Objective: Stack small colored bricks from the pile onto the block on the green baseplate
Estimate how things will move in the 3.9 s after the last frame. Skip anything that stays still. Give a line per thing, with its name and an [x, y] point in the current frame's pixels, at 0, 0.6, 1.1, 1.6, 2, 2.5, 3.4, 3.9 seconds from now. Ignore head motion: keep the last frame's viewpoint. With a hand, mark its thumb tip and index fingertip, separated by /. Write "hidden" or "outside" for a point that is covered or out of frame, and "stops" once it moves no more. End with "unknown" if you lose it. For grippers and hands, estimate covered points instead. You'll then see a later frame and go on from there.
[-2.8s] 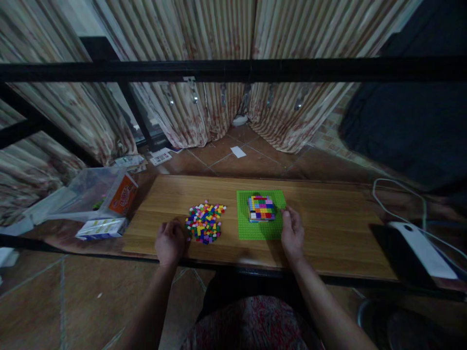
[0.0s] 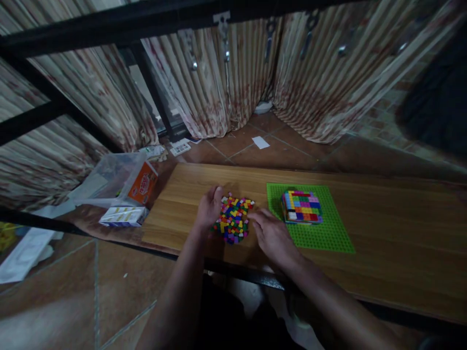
small pale pink brick: hidden hidden hidden hidden [252, 202] [260, 211] [319, 210] [316, 213]
left hand: [220, 188]/[225, 195] [218, 186]/[224, 192] [225, 189]/[227, 187] [229, 193]/[232, 187] [228, 193]/[231, 188] [232, 191]/[233, 187] [285, 204]/[282, 192] [294, 210]/[287, 193]
right hand: [256, 222]/[244, 221] [249, 223]/[245, 226] [259, 218]/[254, 221] [249, 217]/[243, 219] [253, 205]/[246, 204] [262, 211]/[257, 213] [321, 212]/[319, 214] [318, 211]/[322, 210]

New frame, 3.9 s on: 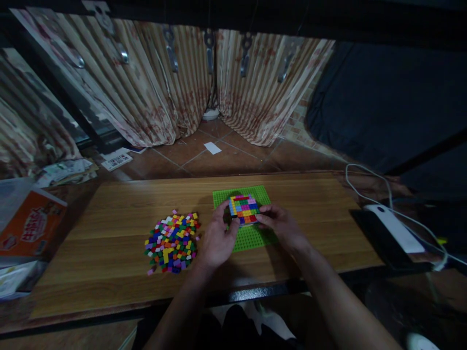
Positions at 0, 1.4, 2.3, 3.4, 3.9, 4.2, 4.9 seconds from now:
small white brick: hidden hidden hidden [271, 214] [261, 216] stops
left hand: [237, 219]/[231, 202] [183, 205]/[182, 196] [152, 210]/[153, 208] [199, 210]/[201, 208] [225, 217]/[226, 214] [227, 220]/[229, 216] [231, 222]/[234, 218]
right hand: [256, 215]/[261, 213] [208, 220]/[200, 218] [193, 218]/[189, 218] [272, 214]/[273, 213] [264, 217]/[261, 217] [261, 217]/[260, 215] [258, 213]/[259, 211]

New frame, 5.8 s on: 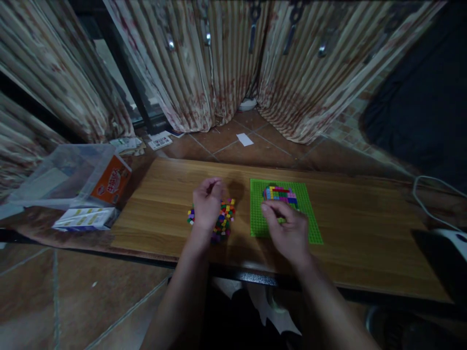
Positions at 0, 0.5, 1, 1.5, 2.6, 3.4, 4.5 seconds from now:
small yellow brick: hidden [232, 202] [235, 196] [248, 207] hidden hidden hidden
left hand: [222, 183]/[223, 180] [210, 184]/[211, 182] [219, 184]/[218, 182] [228, 186]/[227, 184] [169, 180]/[169, 181] [176, 181]/[177, 180] [217, 182]/[215, 179]
right hand: [265, 208]/[261, 207] [236, 203]/[231, 197] [235, 198]/[232, 196] [248, 209]/[245, 206] [227, 234]/[223, 238] [226, 235]/[222, 239] [242, 224]/[240, 226]

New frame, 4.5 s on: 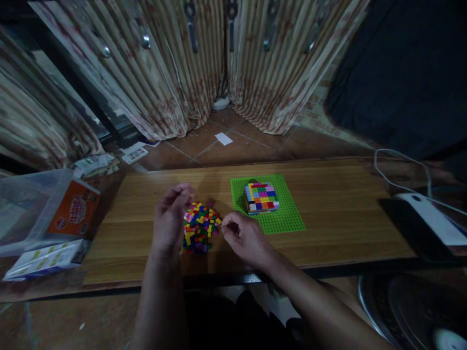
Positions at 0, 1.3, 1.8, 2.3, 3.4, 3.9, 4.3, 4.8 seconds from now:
small white brick: [222, 225] [287, 203] [276, 204] stops
left hand: [191, 192]/[189, 188] [248, 203]/[247, 201] [252, 205]/[252, 204] [252, 206]/[253, 205] [182, 191]/[182, 192] [173, 206]/[178, 203] [178, 213]/[186, 208] [178, 212]/[185, 212]
right hand: [225, 229]/[223, 231] [289, 205]/[286, 205] [278, 207]/[277, 206] [276, 205]/[281, 202] [288, 191]/[291, 193] [227, 231]/[225, 234] [229, 230]/[227, 233] [231, 228]/[228, 232]

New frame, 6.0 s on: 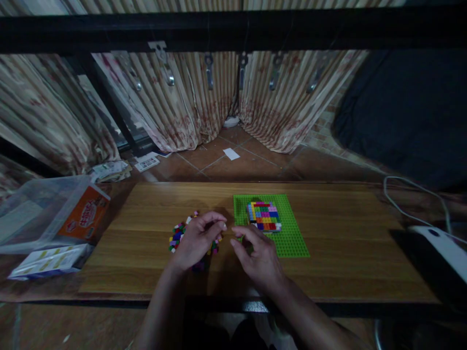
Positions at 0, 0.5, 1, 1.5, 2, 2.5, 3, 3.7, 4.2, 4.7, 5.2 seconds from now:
small white brick: [223, 227] [242, 231] [294, 222] [280, 226] [278, 225] [281, 233] stops
small yellow brick: hidden hidden hidden hidden hidden hidden hidden hidden hidden [201, 215] [243, 212]
left hand: [225, 223]/[227, 224] [245, 229]/[244, 228] [249, 230]/[249, 230] [254, 227]/[252, 225] [254, 226]/[252, 219] [252, 226]/[250, 217] [252, 221]/[254, 213] [194, 218]/[203, 217] [196, 225]/[202, 225] [198, 215]/[203, 216] [241, 214]/[244, 212]
right hand: [236, 240]/[230, 234] [245, 235]/[240, 233] [294, 223]/[288, 223] [285, 226]/[280, 235] [278, 224]/[279, 229] [283, 220]/[284, 229] [280, 212]/[271, 214] [283, 216]/[283, 214] [280, 213]/[278, 213] [286, 207]/[284, 207] [281, 206]/[277, 203]

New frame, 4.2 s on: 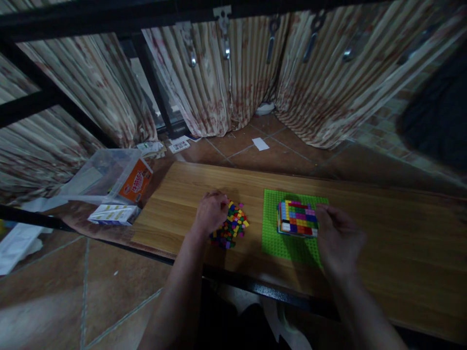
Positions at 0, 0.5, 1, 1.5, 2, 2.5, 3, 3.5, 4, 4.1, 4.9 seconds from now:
small yellow brick: hidden [231, 197] [276, 202] [307, 204] [310, 201] [312, 202] [312, 200] [310, 203] [310, 202] [310, 205] [312, 206]
left hand: [225, 206]/[230, 207] [229, 197]/[233, 199] [275, 203]/[277, 201] [292, 208]/[289, 202] [286, 210]/[282, 199] [289, 211]/[285, 200] [289, 212]/[286, 201] [289, 213]/[287, 201] [286, 213]/[286, 204] [278, 208]/[280, 201] [231, 203]/[237, 201]
right hand: [319, 209]/[315, 209] [329, 204]/[324, 204] [324, 201]/[318, 198] [315, 206]/[307, 201] [315, 202]/[308, 200] [315, 201]/[310, 200] [316, 201]/[317, 197] [313, 202]/[316, 199] [311, 205]/[316, 200] [314, 205]/[318, 199] [324, 200]/[326, 197]

